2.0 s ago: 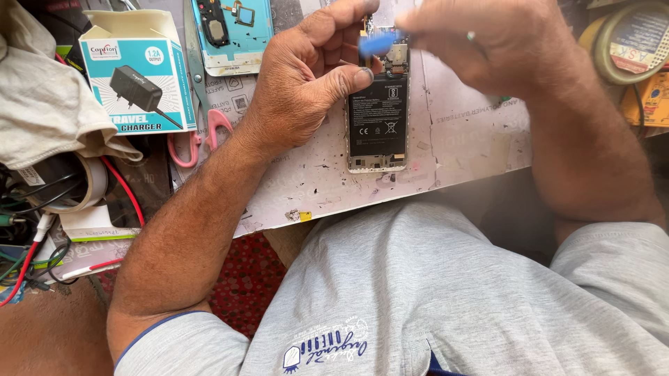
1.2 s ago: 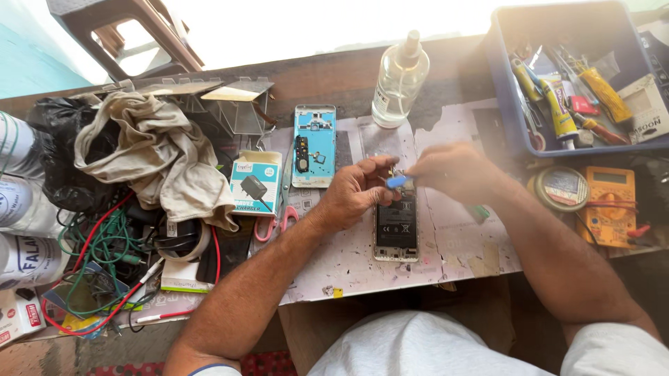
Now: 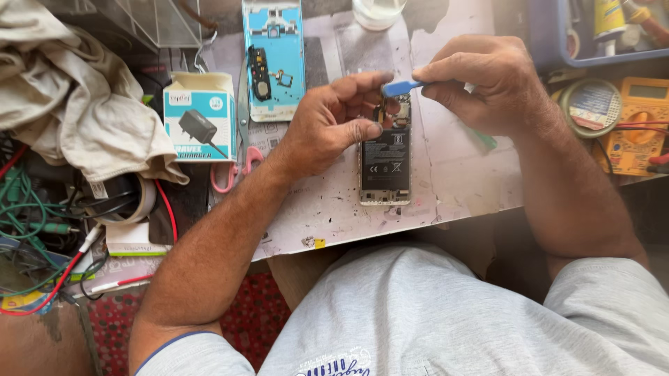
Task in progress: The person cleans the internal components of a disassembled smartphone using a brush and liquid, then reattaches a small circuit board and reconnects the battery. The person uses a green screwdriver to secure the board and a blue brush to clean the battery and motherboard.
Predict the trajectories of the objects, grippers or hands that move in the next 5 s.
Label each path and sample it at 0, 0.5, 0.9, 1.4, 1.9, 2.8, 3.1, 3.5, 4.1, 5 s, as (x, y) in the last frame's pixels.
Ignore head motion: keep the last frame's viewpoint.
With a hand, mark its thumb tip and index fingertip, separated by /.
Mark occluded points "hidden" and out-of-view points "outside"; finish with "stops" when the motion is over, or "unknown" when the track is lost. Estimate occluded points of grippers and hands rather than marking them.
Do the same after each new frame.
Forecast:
blue toothbrush: (420, 84) (425, 75) (417, 91) (431, 78) (416, 91) (409, 118) stops
small circuit board with gold flex cable: (382, 108) (381, 105) (385, 114) (384, 110) (386, 115) (386, 112) (386, 113) (388, 113) (389, 114) (394, 133)
left hand: (380, 133)/(389, 80) (376, 131)/(386, 77) (381, 136)/(393, 83) (380, 136)/(390, 81) (383, 138)/(395, 90) (384, 138)/(392, 95) (383, 136)/(392, 95) (383, 136)/(393, 95) (386, 142)/(393, 99) (388, 152)/(402, 107)
right hand: (422, 94)/(421, 76) (427, 83)/(431, 71) (419, 95)/(419, 80) (429, 84)/(433, 73) (414, 97)/(417, 85) (415, 127)/(410, 111) stops

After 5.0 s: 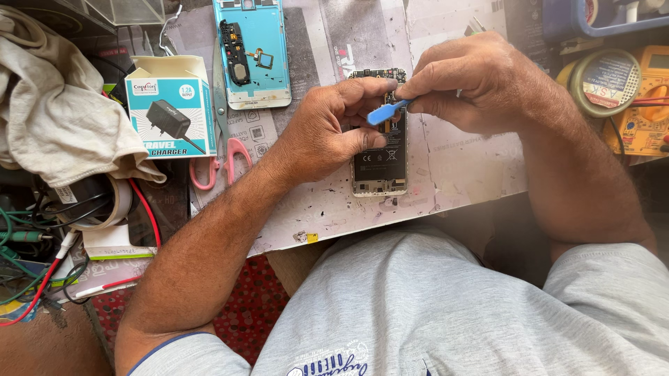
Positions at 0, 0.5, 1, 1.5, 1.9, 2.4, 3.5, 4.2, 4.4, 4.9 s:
blue toothbrush: (405, 103) (404, 106) (403, 107) (404, 108) (404, 108) (403, 104) (402, 102) (407, 89) (406, 86) (424, 80)
small circuit board with gold flex cable: (389, 120) (389, 125) (387, 127) (387, 128) (386, 129) (386, 125) (385, 125) (388, 113) (389, 109) (376, 102)
left hand: (382, 140)/(398, 90) (382, 141)/(402, 89) (384, 144)/(403, 95) (384, 146)/(402, 95) (383, 148)/(400, 96) (385, 147)/(400, 91) (385, 147)/(396, 90) (385, 143)/(400, 87) (383, 139)/(397, 83) (371, 129)/(381, 73)
right hand: (409, 112)/(404, 99) (410, 115)/(407, 100) (408, 116)/(409, 99) (408, 115)/(408, 98) (408, 116)/(409, 98) (405, 111)/(406, 95) (408, 109)/(409, 94) (406, 102)/(405, 87) (410, 99)/(409, 85) (409, 98)/(402, 74)

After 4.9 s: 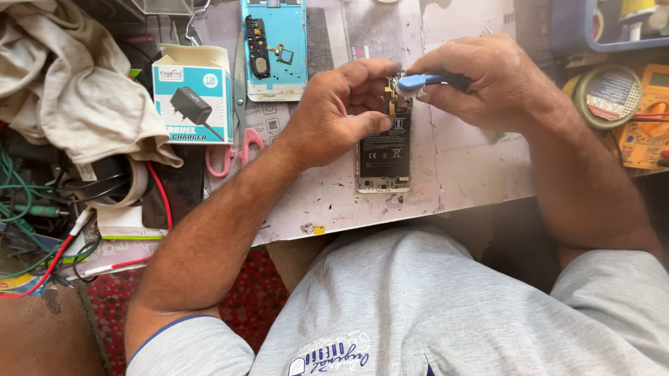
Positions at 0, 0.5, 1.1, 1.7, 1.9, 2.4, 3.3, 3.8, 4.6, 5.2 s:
blue toothbrush: (439, 79) (429, 83) (425, 79) (424, 92) (423, 84) (426, 108) (444, 103) (422, 110) (417, 95) (412, 109)
small circuit board with gold flex cable: (392, 97) (385, 94) (385, 98) (386, 93) (387, 102) (397, 103) (391, 102) (382, 91) (373, 83) (390, 103)
left hand: (386, 123)/(398, 70) (383, 118)/(394, 66) (381, 120)/(393, 69) (377, 116)/(394, 72) (381, 118)/(392, 69) (394, 119)/(403, 91) (397, 130)/(397, 76) (385, 105)/(388, 66) (372, 104)/(380, 61) (398, 123)/(398, 97)
right hand: (423, 96)/(418, 72) (420, 88)/(418, 71) (414, 80)/(416, 73) (418, 93)/(417, 82) (417, 87)/(419, 77) (399, 106)/(396, 89) (400, 117)/(411, 112) (399, 118)/(401, 93) (411, 94)/(403, 84) (405, 115)/(408, 98)

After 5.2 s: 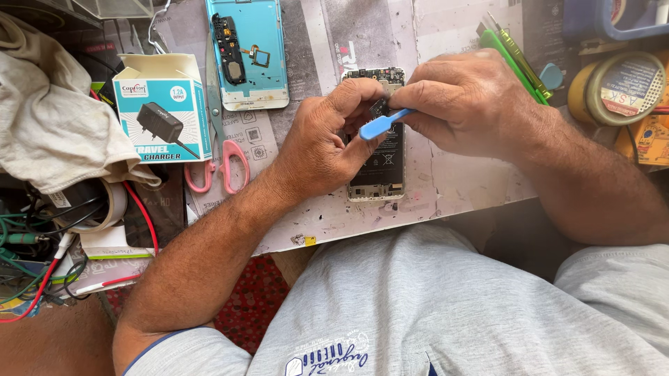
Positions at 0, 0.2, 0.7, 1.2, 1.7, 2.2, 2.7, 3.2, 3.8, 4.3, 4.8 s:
blue toothbrush: (403, 113) (403, 116) (416, 124) (408, 93) (424, 75) (417, 76) (409, 81) (404, 87) (402, 95) (409, 80) (428, 85)
small circuit board with gold flex cable: (379, 108) (375, 108) (376, 109) (354, 95) (357, 102) (358, 99) (360, 101) (365, 107) (364, 111) (365, 105) (371, 103)
left hand: (388, 131)/(388, 101) (387, 128)/(383, 107) (382, 122)/(385, 101) (360, 102)/(357, 91) (362, 104)/(354, 99) (365, 105)/(346, 111) (368, 100)/(359, 98) (374, 112)/(359, 117) (377, 115)/(368, 111) (372, 110)/(364, 109) (372, 110)/(364, 107)
right hand: (397, 118)/(399, 101) (392, 122)/(395, 103) (390, 115)/(395, 96) (391, 102)/(391, 80) (410, 82)/(404, 57) (411, 86)/(402, 58) (406, 87)/(398, 70) (400, 94)/(386, 68) (398, 97)/(381, 73) (403, 87)/(395, 62) (418, 86)/(420, 72)

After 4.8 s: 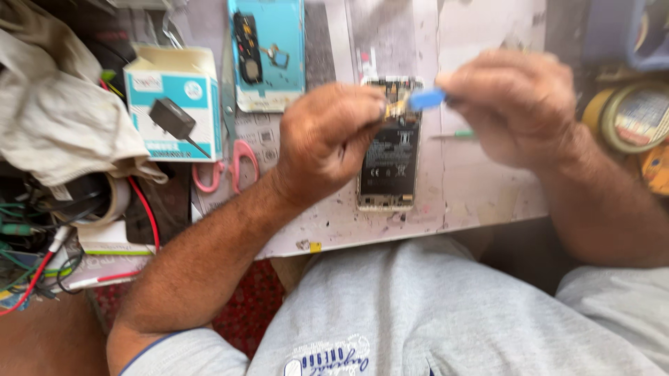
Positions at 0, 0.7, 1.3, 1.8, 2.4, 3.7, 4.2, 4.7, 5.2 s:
blue toothbrush: (450, 95) (437, 88) (439, 87) (429, 85) (421, 96) (443, 69) (449, 77) (422, 101) (422, 100)
small circuit board with gold flex cable: (392, 109) (394, 118) (378, 102) (373, 99) (373, 102) (377, 105) stops
left hand: (391, 116)/(385, 113) (386, 116)/(383, 119) (379, 104)/(363, 117) (378, 109)/(361, 125) (373, 106)/(358, 126) (379, 110)/(362, 129) (387, 114)/(368, 126) (384, 111)/(366, 129) (383, 110)/(365, 128)
right hand: (439, 96)/(443, 82) (435, 90)/(431, 77) (435, 86)/(434, 71) (421, 91)/(423, 70) (414, 103)/(412, 84) (437, 78)/(446, 59) (437, 78)/(449, 63) (421, 98)/(420, 82) (416, 99)/(418, 79)

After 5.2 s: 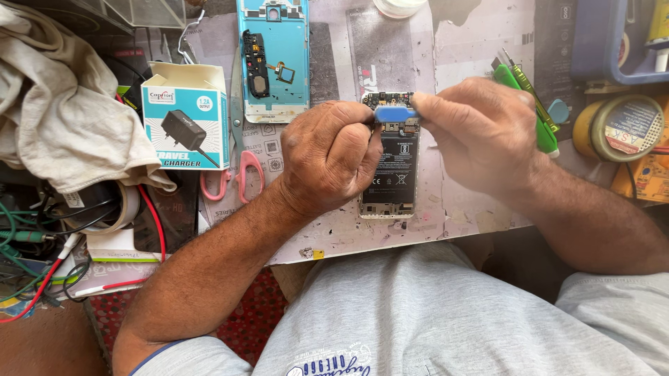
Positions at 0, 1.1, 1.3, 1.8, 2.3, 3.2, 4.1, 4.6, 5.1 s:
right hand: (413, 112)/(414, 93) (411, 111)/(416, 94) (414, 116)/(417, 98) (412, 116)/(416, 97) (417, 115)/(418, 99) (416, 118)/(421, 98) (420, 108)/(428, 94) stops

